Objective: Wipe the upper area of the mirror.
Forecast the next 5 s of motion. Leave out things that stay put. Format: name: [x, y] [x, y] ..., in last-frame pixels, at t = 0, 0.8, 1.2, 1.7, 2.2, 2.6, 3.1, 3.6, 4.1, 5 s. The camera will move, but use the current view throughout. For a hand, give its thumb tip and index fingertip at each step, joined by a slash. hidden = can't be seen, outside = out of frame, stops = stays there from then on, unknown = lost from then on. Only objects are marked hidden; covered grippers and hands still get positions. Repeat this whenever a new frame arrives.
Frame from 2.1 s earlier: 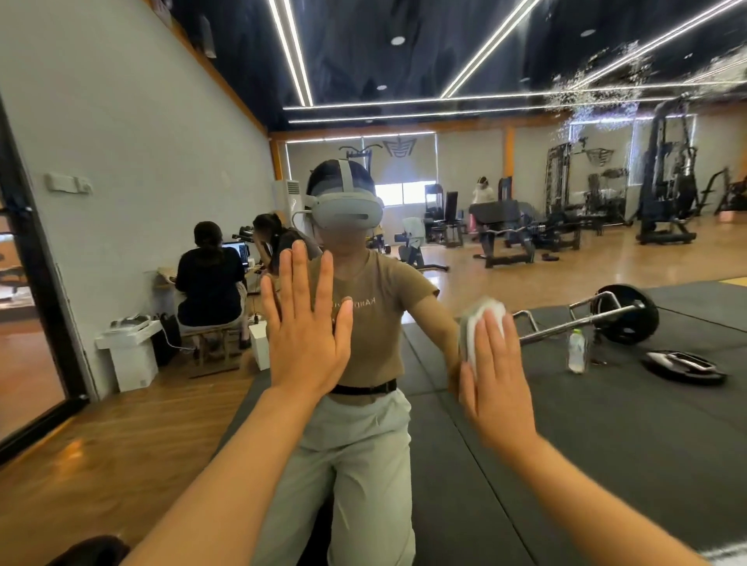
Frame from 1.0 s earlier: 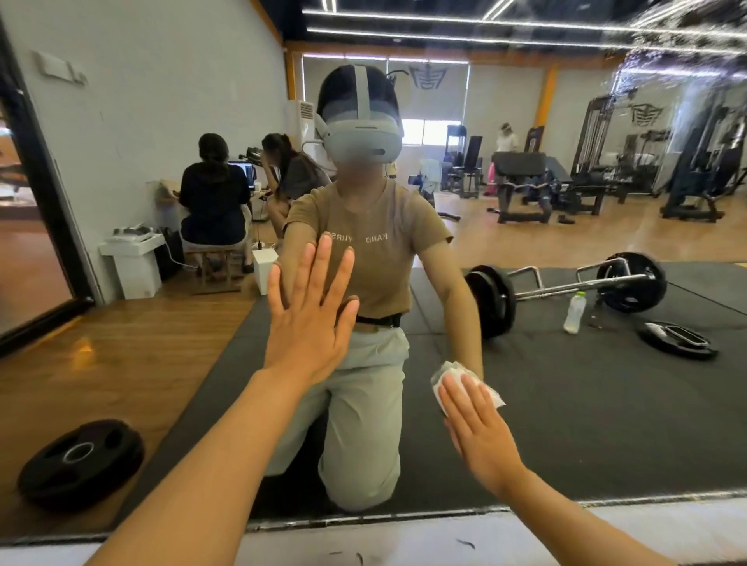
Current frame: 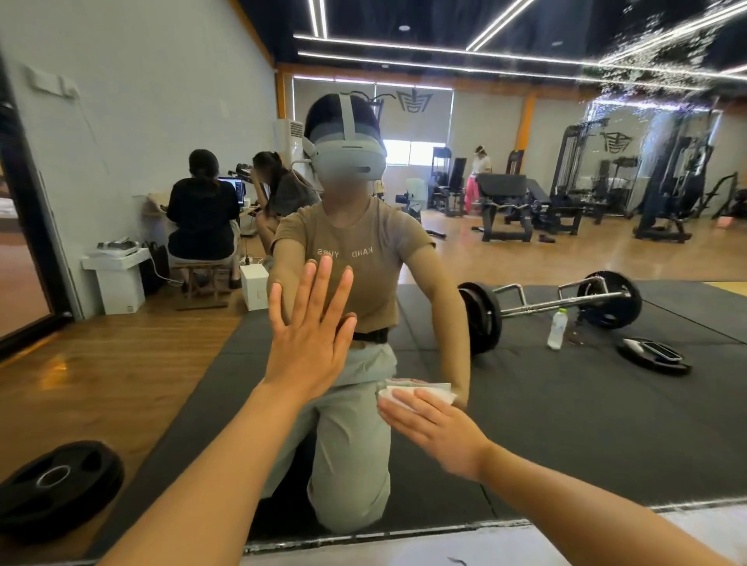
white paper towel: [418, 394] [397, 320] [369, 301] [356, 277] [338, 292] [367, 212] [285, 363] [263, 174] [238, 373] [207, 356]
left hand: [349, 315]/[343, 265] [338, 315]/[340, 266] [309, 314]/[292, 263] [237, 330]/[207, 284] [232, 338]/[209, 289] [232, 338]/[208, 290] [222, 346]/[210, 293] [193, 354]/[194, 300] [109, 332]/[87, 277] [87, 332]/[59, 280]
right hand: [429, 428]/[382, 405] [385, 353]/[360, 323] [401, 319]/[360, 301] [334, 310]/[319, 273] [362, 311]/[330, 293] [354, 243]/[335, 196] [312, 372]/[274, 369] [254, 210]/[236, 152] [256, 395]/[196, 390] [236, 384]/[151, 365]

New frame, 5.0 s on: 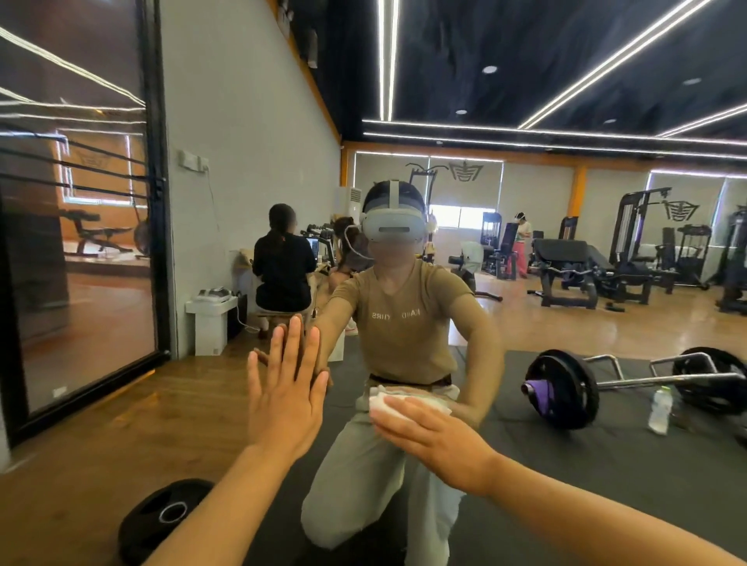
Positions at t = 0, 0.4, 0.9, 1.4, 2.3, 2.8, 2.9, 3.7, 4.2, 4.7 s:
white paper towel: [406, 404] [390, 305] [366, 310] [345, 268] [317, 396] [358, 358] [355, 444] [443, 377] [469, 440] [508, 448]
left hand: [319, 373]/[304, 326] [315, 377]/[304, 330] [280, 344]/[267, 301] [279, 349]/[266, 304] [283, 414]/[270, 368] [291, 413]/[272, 367] [305, 428]/[290, 379] [336, 462]/[306, 409] [355, 444]/[307, 407] [447, 461]/[424, 415]
right hand: [419, 435]/[375, 408] [409, 325]/[378, 305] [358, 333]/[336, 302] [365, 294]/[343, 273] [340, 410]/[312, 392] [361, 397]/[356, 357] [365, 484]/[340, 447] [430, 411]/[435, 373] [465, 468]/[458, 428] [487, 483]/[502, 437]

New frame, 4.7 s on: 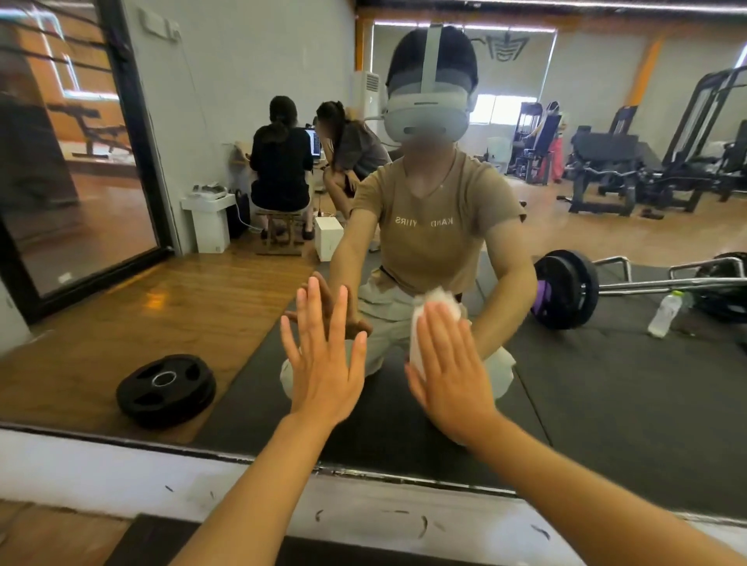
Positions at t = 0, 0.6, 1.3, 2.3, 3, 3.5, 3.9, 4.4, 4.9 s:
white paper towel: [432, 322] [472, 188] [464, 302] [541, 269] [521, 378] [634, 278] [553, 440] [550, 377] [497, 450]
left hand: [362, 333]/[338, 285] [391, 332]/[373, 283] [392, 333]/[372, 284] [456, 338]/[428, 287] [466, 340]/[433, 289] [496, 383]/[492, 333] [496, 385]/[497, 337] [424, 432]/[419, 390] [404, 444]/[402, 404]
right hand: [407, 357]/[422, 309] [447, 192]/[497, 133] [461, 325]/[456, 278] [533, 288]/[554, 234] [556, 408]/[511, 372] [615, 314]/[643, 264] [557, 472]/[526, 439] [518, 387]/[567, 359] [492, 465]/[488, 438]

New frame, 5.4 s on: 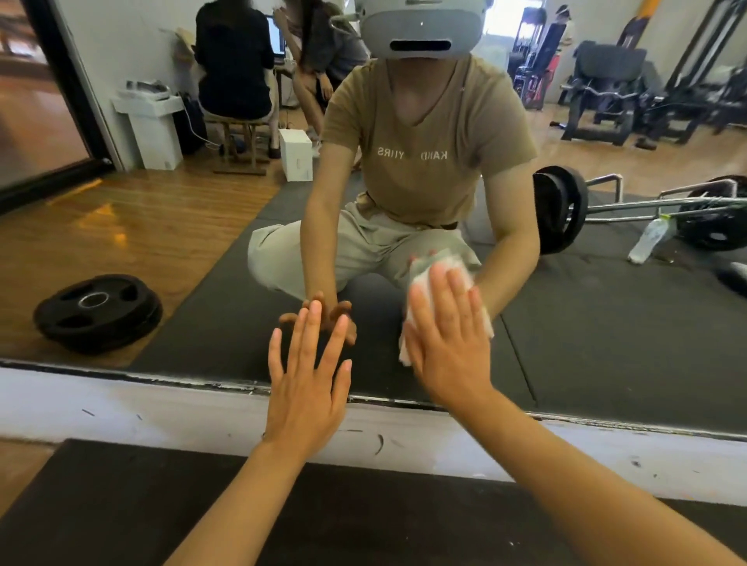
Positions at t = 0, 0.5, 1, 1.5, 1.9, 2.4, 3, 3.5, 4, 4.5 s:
white paper towel: [439, 294] [422, 314] [378, 338] [362, 225] [337, 345] [319, 252] [316, 352] [251, 173] [260, 346] [152, 171]
left hand: [347, 360]/[338, 309] [341, 361]/[334, 312] [300, 351]/[278, 306] [253, 353]/[225, 310] [251, 347]/[220, 301] [245, 352]/[220, 305] [222, 352]/[197, 303] [214, 362]/[200, 312] [165, 350]/[140, 303] [130, 347]/[101, 307]
right hand: [408, 317]/[423, 276] [436, 345]/[396, 309] [360, 370]/[345, 338] [350, 238]/[365, 171] [334, 381]/[303, 347] [339, 272]/[311, 207] [323, 389]/[276, 358] [251, 221]/[217, 155] [262, 387]/[208, 363] [161, 216]/[127, 154]

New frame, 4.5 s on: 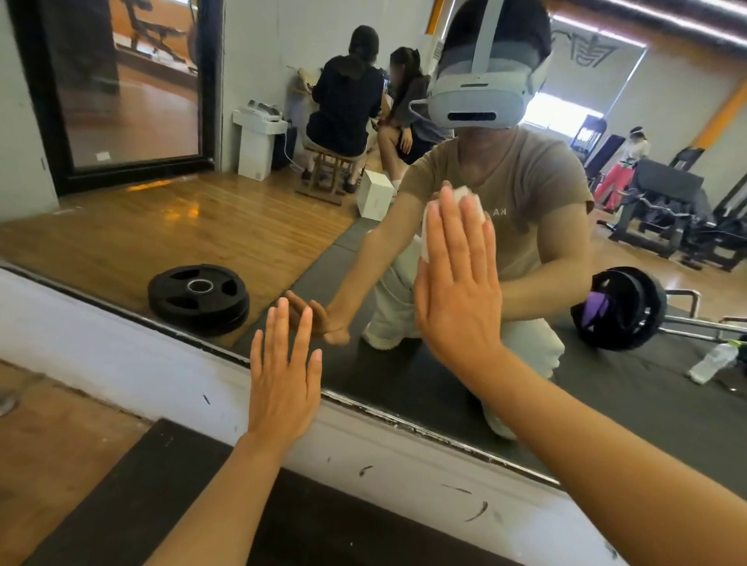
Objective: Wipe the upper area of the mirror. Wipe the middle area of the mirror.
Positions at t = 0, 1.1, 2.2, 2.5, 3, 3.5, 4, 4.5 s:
white paper towel: [453, 217] [378, 248] [332, 355] [403, 217] hidden hidden hidden hidden
left hand: [315, 352]/[302, 309] [300, 358]/[294, 310] [285, 352]/[270, 305] [346, 166]/[321, 127] unknown
right hand: [432, 253]/[446, 200] [340, 283]/[337, 233] [340, 394]/[324, 344] [412, 287]/[396, 207] unknown

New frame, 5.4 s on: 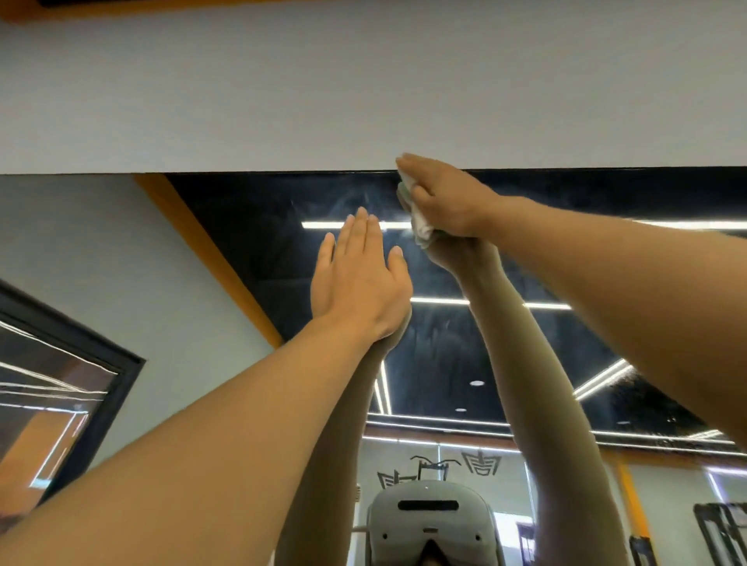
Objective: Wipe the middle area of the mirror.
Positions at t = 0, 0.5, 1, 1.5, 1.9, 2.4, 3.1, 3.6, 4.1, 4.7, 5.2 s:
white paper towel: [414, 196] [542, 221] [437, 218] [681, 213] [477, 210] [729, 203] [526, 209] outside [537, 240] outside [434, 256]
left hand: [391, 244]/[368, 207] [390, 249]/[359, 212] [388, 249]/[361, 212] [442, 262]/[418, 220] [465, 268]/[432, 227] [528, 268]/[480, 225] [530, 274]/[480, 225] [529, 276]/[480, 228] [501, 274]/[452, 234] [495, 281]/[459, 235] [429, 296]/[410, 247]
right hand: [411, 182]/[402, 157] [533, 176]/[544, 200] [438, 202]/[427, 183] [675, 196]/[685, 184] [487, 220]/[474, 178] [728, 237]/[733, 206] [541, 230]/[525, 177] outside [550, 257]/[531, 217] outside [436, 288]/[427, 236]

